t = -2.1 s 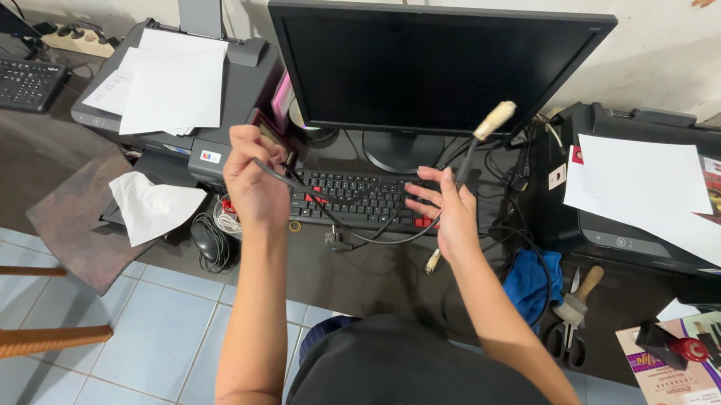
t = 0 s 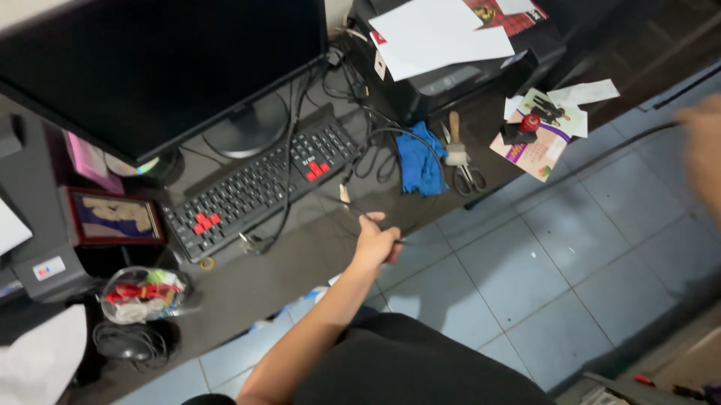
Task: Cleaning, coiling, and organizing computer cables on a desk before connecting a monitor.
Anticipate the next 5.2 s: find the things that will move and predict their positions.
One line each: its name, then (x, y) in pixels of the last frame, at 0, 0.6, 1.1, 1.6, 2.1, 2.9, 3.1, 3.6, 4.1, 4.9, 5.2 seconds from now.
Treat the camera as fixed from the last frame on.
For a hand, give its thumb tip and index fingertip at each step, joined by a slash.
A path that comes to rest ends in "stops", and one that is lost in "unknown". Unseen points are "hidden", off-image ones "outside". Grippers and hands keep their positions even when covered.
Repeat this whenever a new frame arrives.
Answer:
black video cable with beige connectors: (496, 197) (416, 260) (290, 204) (306, 160) (241, 132) (177, 120) (226, 144) (221, 137) (22, 119) (223, 149) (212, 153)
left hand: (394, 234)/(380, 218) (350, 195)/(359, 167) (290, 190)/(311, 191) (277, 139)/(294, 148) (242, 136)/(253, 134) (217, 126)/(203, 121) (260, 147)/(259, 164) (223, 157)/(231, 154) outside (269, 174)/(263, 169) (249, 181)/(260, 182)
right hand: (675, 131)/(676, 119) (488, 318)/(494, 317) (401, 220)/(411, 217) (297, 131)/(288, 107) (282, 117)/(255, 46) (293, 156)/(276, 161) (277, 127)/(271, 132) (249, 82)/(239, 77) (267, 177)/(273, 178) (251, 122)/(233, 106) (233, 67)/(227, 68)

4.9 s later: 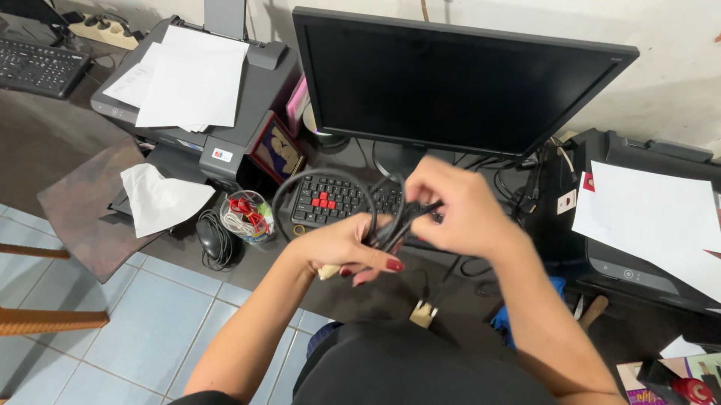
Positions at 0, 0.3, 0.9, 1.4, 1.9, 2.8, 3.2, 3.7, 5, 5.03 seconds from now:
black video cable with beige connectors: (377, 219) (368, 222) (269, 148) (375, 243) (378, 245) (389, 242) (375, 258) (344, 236) (316, 221) (316, 222)
left hand: (394, 263)/(391, 253) (377, 286)/(385, 290) (315, 132)/(311, 133) (397, 254)/(407, 269) (389, 288)/(400, 295) (362, 234)/(363, 235) (361, 248)/(355, 252) (321, 227)/(321, 225) (309, 237)/(304, 197) (309, 237)/(304, 199)
right hand: (416, 219)/(414, 202) (437, 160)/(432, 156) (387, 277)/(375, 237) (439, 228)/(418, 217) (423, 257)/(378, 236) (388, 219)/(381, 212) (369, 243)/(353, 224) (346, 188)/(336, 186) (340, 200)/(319, 189) (338, 199)/(316, 191)

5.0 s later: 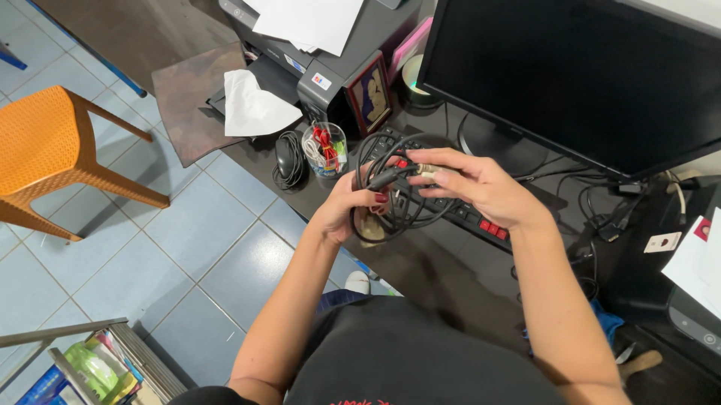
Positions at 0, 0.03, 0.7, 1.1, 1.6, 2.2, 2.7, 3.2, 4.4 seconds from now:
black video cable with beige connectors: (400, 189) (400, 189) (365, 189) (372, 192) (398, 202) (416, 194) (410, 199) (379, 212) (344, 222)
left hand: (388, 202)/(393, 161) (387, 201)/(392, 163) (365, 212)/(372, 174) (364, 216)/(365, 194) (372, 203)/(385, 154) (400, 178)/(401, 171) (401, 177)/(394, 167) (361, 213)/(355, 193) (334, 209)/(328, 190)
right hand: (436, 176)/(415, 158) (433, 175)/(411, 158) (401, 188)/(382, 175) (396, 170)/(406, 190) (420, 186)/(421, 166) (464, 146)/(463, 136) (436, 181)/(455, 139) (393, 201)/(418, 173) (423, 249)/(433, 249)

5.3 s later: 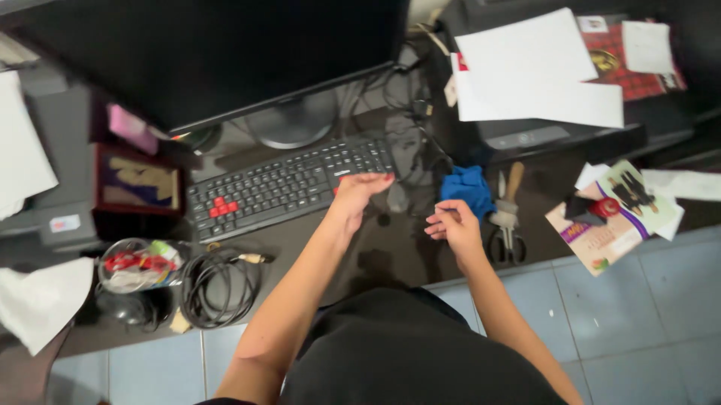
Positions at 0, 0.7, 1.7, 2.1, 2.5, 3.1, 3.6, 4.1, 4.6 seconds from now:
black power cord with plug: (403, 169) (449, 137) (412, 121) (396, 140) (366, 153) (373, 138) (385, 121) (413, 75) outside
blue cleaning cloth: (466, 189) (481, 207) (448, 166) (433, 179) (431, 181) (377, 208) (397, 194) (432, 122) (434, 2)
left hand: (393, 179)/(386, 175) (435, 140)/(433, 151) (411, 121)/(416, 134) (384, 130)/(399, 128) (371, 161)/(378, 146) (351, 179)/(354, 162) (388, 180)/(356, 148) (424, 134)/(410, 76) (450, 96)/(453, 32)
right hand: (439, 209)/(439, 207) (483, 198)/(490, 189) (430, 175)/(448, 139) (419, 163)/(427, 151) (423, 172)/(436, 152) (363, 190)/(372, 185) (382, 167)/(387, 172) (404, 73)/(407, 93) outside

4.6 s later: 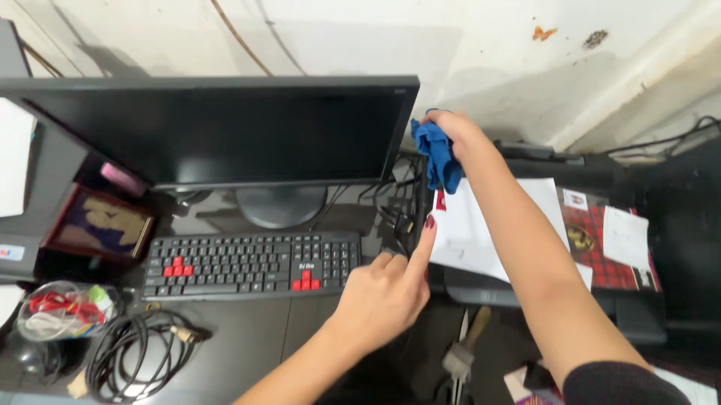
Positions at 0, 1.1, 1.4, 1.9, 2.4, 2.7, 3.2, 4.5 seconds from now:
black power cord with plug: (426, 208) (406, 212) (419, 217) (437, 241) (448, 239) (489, 171) (517, 104) (529, 129)
blue cleaning cloth: (437, 154) (506, 185) (447, 238) (478, 282) (470, 291) (435, 331) (433, 337) (433, 337)
left hand: (417, 271)/(428, 221) (387, 199)/(397, 181) (429, 245)/(411, 216) (438, 245)/(445, 227) (458, 251)/(461, 237) (483, 158)/(495, 153) (534, 110)/(528, 112) (472, 129)/(479, 123)
right hand: (426, 119)/(426, 128) (541, 140)/(554, 132) (460, 212)/(481, 211) (516, 276)/(523, 260) (495, 271)/(518, 276) (435, 320)/(453, 308) (531, 142)/(549, 107) (570, 166)/(567, 160)

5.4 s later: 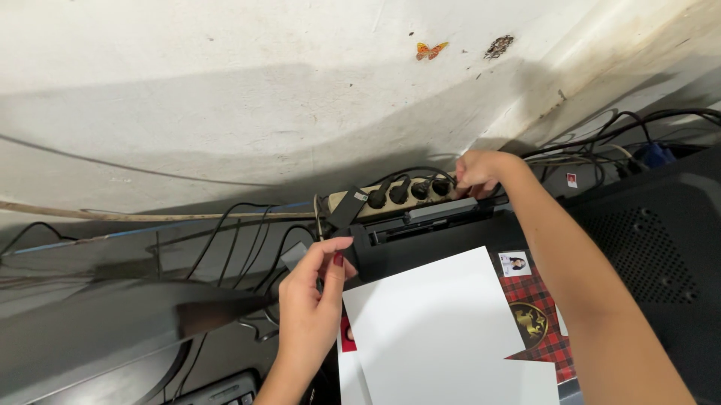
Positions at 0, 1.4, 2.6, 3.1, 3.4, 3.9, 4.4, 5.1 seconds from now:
left hand: (339, 266)/(351, 244) outside outside outside outside outside outside outside
right hand: (464, 190)/(464, 183) (257, 344)/(258, 334) outside outside outside outside outside outside

